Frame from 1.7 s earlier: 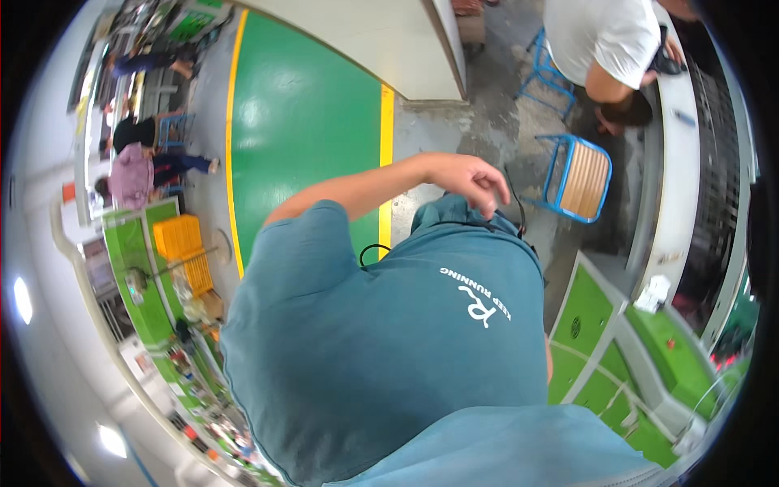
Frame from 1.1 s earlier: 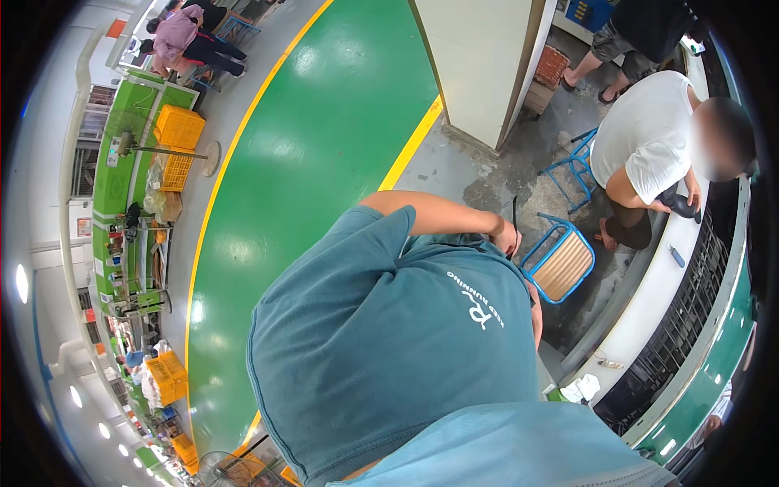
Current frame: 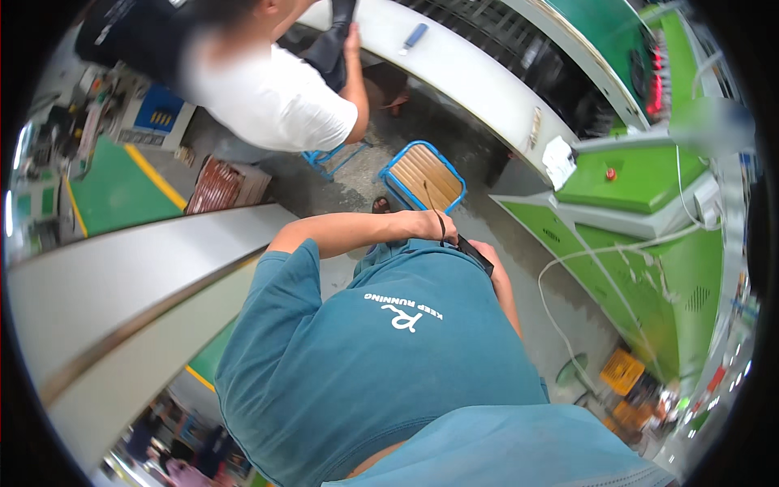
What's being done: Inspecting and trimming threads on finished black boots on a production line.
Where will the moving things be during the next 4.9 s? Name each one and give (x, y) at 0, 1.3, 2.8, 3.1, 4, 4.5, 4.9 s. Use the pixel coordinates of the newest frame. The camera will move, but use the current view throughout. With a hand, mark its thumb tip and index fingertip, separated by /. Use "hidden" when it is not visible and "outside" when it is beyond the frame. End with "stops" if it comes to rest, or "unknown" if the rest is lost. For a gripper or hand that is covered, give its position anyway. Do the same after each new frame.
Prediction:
smartphone: (475, 254) (467, 218) (514, 190) (575, 182) (552, 152) (556, 158) (562, 155)
left hand: (445, 248)/(452, 249) (386, 224)/(388, 220) (507, 167)/(508, 162) (560, 155)/(560, 154) (530, 187)/(522, 184) (521, 137)/(513, 136) (543, 1)/outside
right hand: (463, 249)/(462, 251) (463, 220)/(456, 215) (523, 208)/(509, 182) (588, 208)/(544, 182) (534, 161)/(554, 159) (538, 164)/(562, 163) (551, 158)/(568, 162)

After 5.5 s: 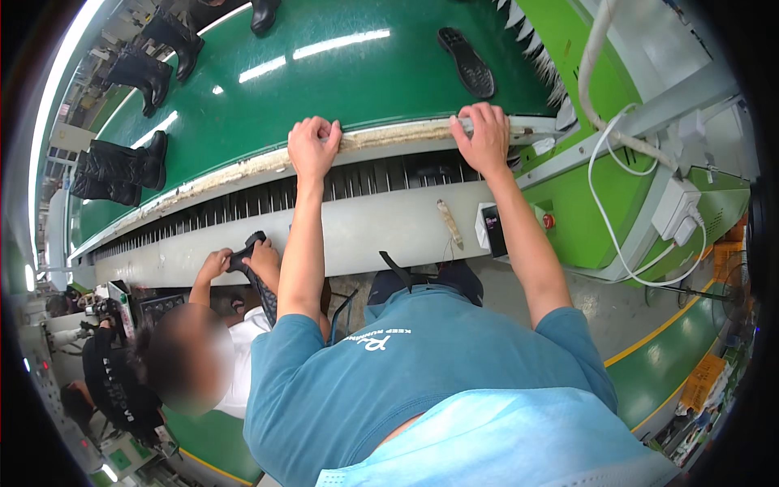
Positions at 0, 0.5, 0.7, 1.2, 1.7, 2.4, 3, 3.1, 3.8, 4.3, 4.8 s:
black rubber sole: (466, 62) hidden hidden hidden hidden (385, 236) (382, 225) (378, 221) (383, 226) (386, 221) (375, 245)
black quilted boot: hidden hidden hidden hidden hidden hidden hidden hidden (442, 143) (426, 156) (454, 194)
left hand: (336, 124)/(326, 134) (328, 119)/(317, 126) (327, 114)/(317, 118) (336, 112)/(327, 110) (338, 111)/(333, 112) (343, 228)/(344, 221) (378, 200)/(369, 184) (376, 195)/(369, 179) (379, 189)/(368, 183) (383, 187)/(372, 183) (374, 196)/(366, 184)
right hand: (455, 119)/(464, 116) (455, 111)/(462, 108) (460, 109)/(468, 109) (466, 97)/(474, 97) (480, 72)/(514, 71) (390, 257)/(386, 250) (451, 227)/(446, 217) (462, 230)/(458, 221) (438, 162)/(428, 135) (446, 148)/(446, 135) (508, 179)/(503, 163)

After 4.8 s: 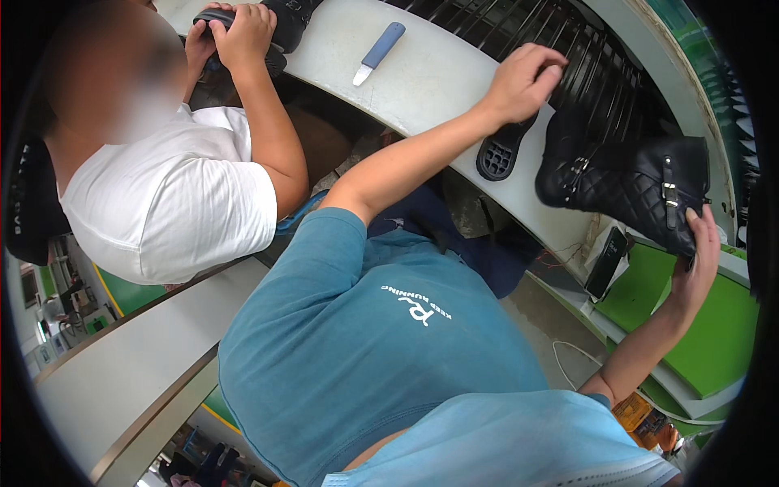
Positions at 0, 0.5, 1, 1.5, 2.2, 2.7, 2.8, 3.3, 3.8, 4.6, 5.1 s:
black rubber sole: (506, 136) (521, 120) (521, 120) (521, 120) (521, 120) (521, 120) (521, 120) (521, 120) (521, 120) (487, 124) (533, 148)
black quilted boot: (623, 180) (590, 246) (583, 224) (581, 202) (553, 192) (551, 201) (548, 214) (561, 216) (540, 254) (535, 251) (547, 266)
left hand: (566, 83)/(565, 65) (679, 236)/(668, 214) (666, 196)/(638, 178) (651, 171)/(659, 148) (638, 164)/(641, 152) (633, 175)/(640, 160) (625, 190)/(637, 176) (562, 368)/(584, 354) (602, 195)/(618, 155) (513, 82)/(508, 71) (566, 83)/(574, 87)
right hand: (697, 223)/(696, 204) (659, 238)/(658, 206) (585, 204)/(581, 186) (563, 198)/(559, 195) (570, 190)/(552, 205) (564, 194)/(549, 204) (562, 193)/(555, 195) (559, 177)/(546, 162) (567, 205)/(570, 180) (579, 208)/(550, 175) (588, 215)/(554, 185)

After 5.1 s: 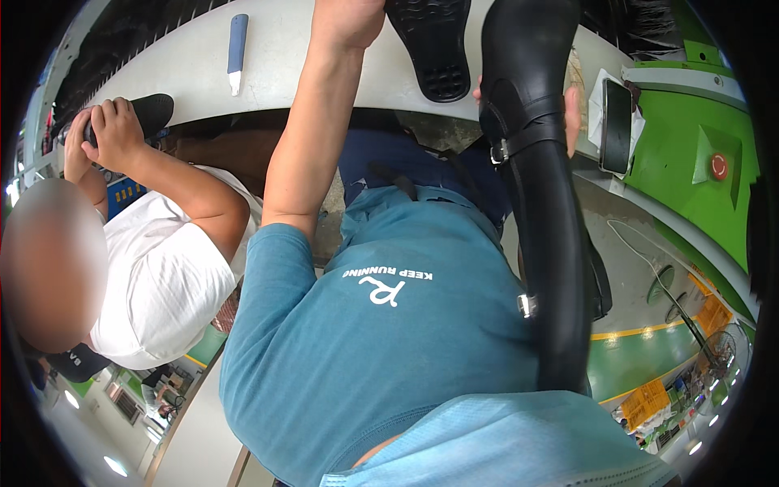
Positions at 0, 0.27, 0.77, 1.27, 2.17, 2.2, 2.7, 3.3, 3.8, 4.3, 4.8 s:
black rubber sole: (432, 37) (420, 30) outside outside outside outside outside (463, 22) (461, 47) (452, 47) (428, 53)
black quilted boot: (542, 170) (504, 183) (491, 181) (488, 181) (489, 189) (489, 188) (477, 188) (507, 179) (496, 178) (496, 173) (566, 137)
right hand: (568, 83)/(502, 62) (547, 103)/(481, 63) (520, 108)/(471, 67) (515, 110)/(470, 69) (521, 119)/(471, 70) (520, 119)/(471, 70) (504, 112)/(459, 73) (518, 112)/(527, 77) (541, 114)/(536, 75) (545, 106)/(524, 64) (543, 80)/(524, 34)

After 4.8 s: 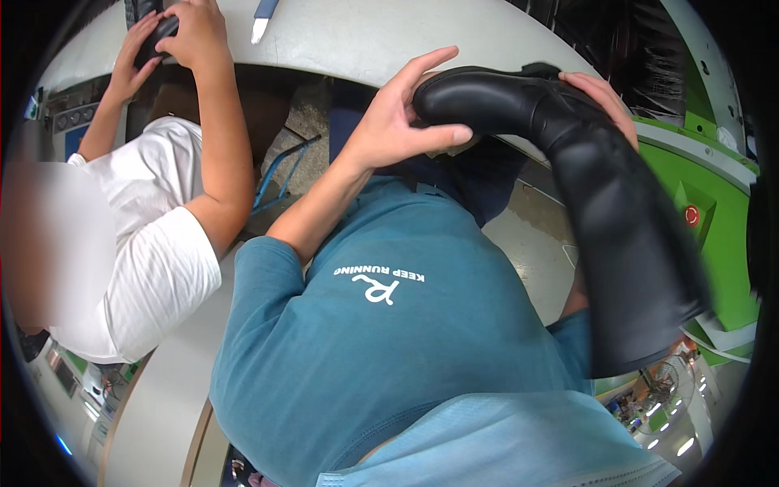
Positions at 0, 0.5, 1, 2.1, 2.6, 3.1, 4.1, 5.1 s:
black rubber sole: (493, 71) (483, 156) (477, 128) (498, 137) (503, 143) (520, 149) (565, 114) (593, 101)
black quilted boot: (584, 177) (510, 98) (503, 95) (524, 104) (519, 106) (543, 92) (536, 45) (539, 48)
left hand: (464, 134)/(456, 57) (428, 162)/(441, 112) (454, 139)/(460, 98) (502, 148)/(505, 115) (499, 135)/(502, 112) (490, 146)/(499, 125) (570, 69)/(586, 2) (544, 94)/(582, 34)
right hand: (572, 123)/(569, 80) (559, 85)/(544, 104) (487, 139)/(492, 111) (511, 144)/(521, 125) (523, 142)/(552, 125) (569, 93)/(554, 94) (644, 63)/(592, 31) (622, 86)/(603, 61)

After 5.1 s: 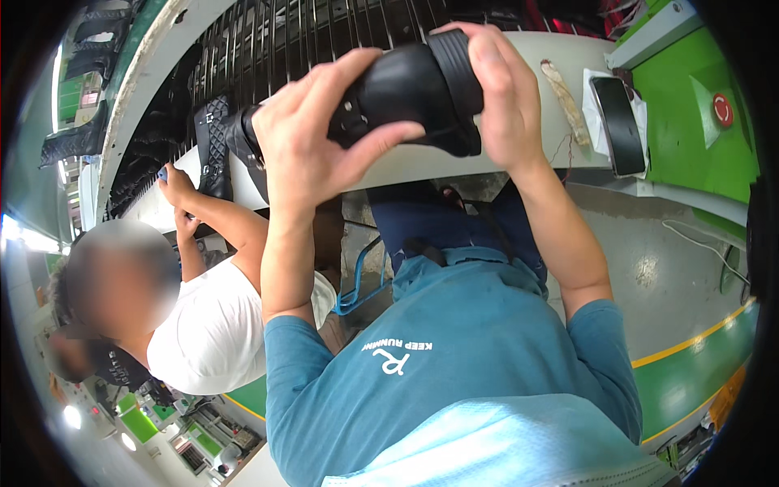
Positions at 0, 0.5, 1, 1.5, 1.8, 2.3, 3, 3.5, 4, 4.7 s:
black rubber sole: (463, 88) (476, 93) (469, 85) (490, 87) (509, 140) (508, 146) (450, 173) (443, 176) (429, 179) (430, 169)
black quilted boot: (365, 103) (369, 124) (366, 121) (380, 126) (396, 164) (394, 164) (406, 137) (422, 138) (411, 144) (412, 134)
left hand: (417, 126)/(380, 55) (422, 149)/(384, 74) (422, 146)/(383, 72) (432, 157)/(397, 84) (442, 190)/(420, 125) (442, 188)/(424, 126) (386, 178)/(392, 159) (447, 167)/(391, 154) (446, 154)/(398, 123) (433, 180)/(396, 143)
right hand: (466, 45)/(452, 38) (481, 62)/(454, 50) (473, 62)/(451, 45) (493, 79)/(467, 51) (523, 160)/(487, 99) (504, 165)/(486, 107) (475, 164)/(461, 138) (453, 188)/(435, 167) (457, 175)/(428, 158) (443, 156)/(428, 101)

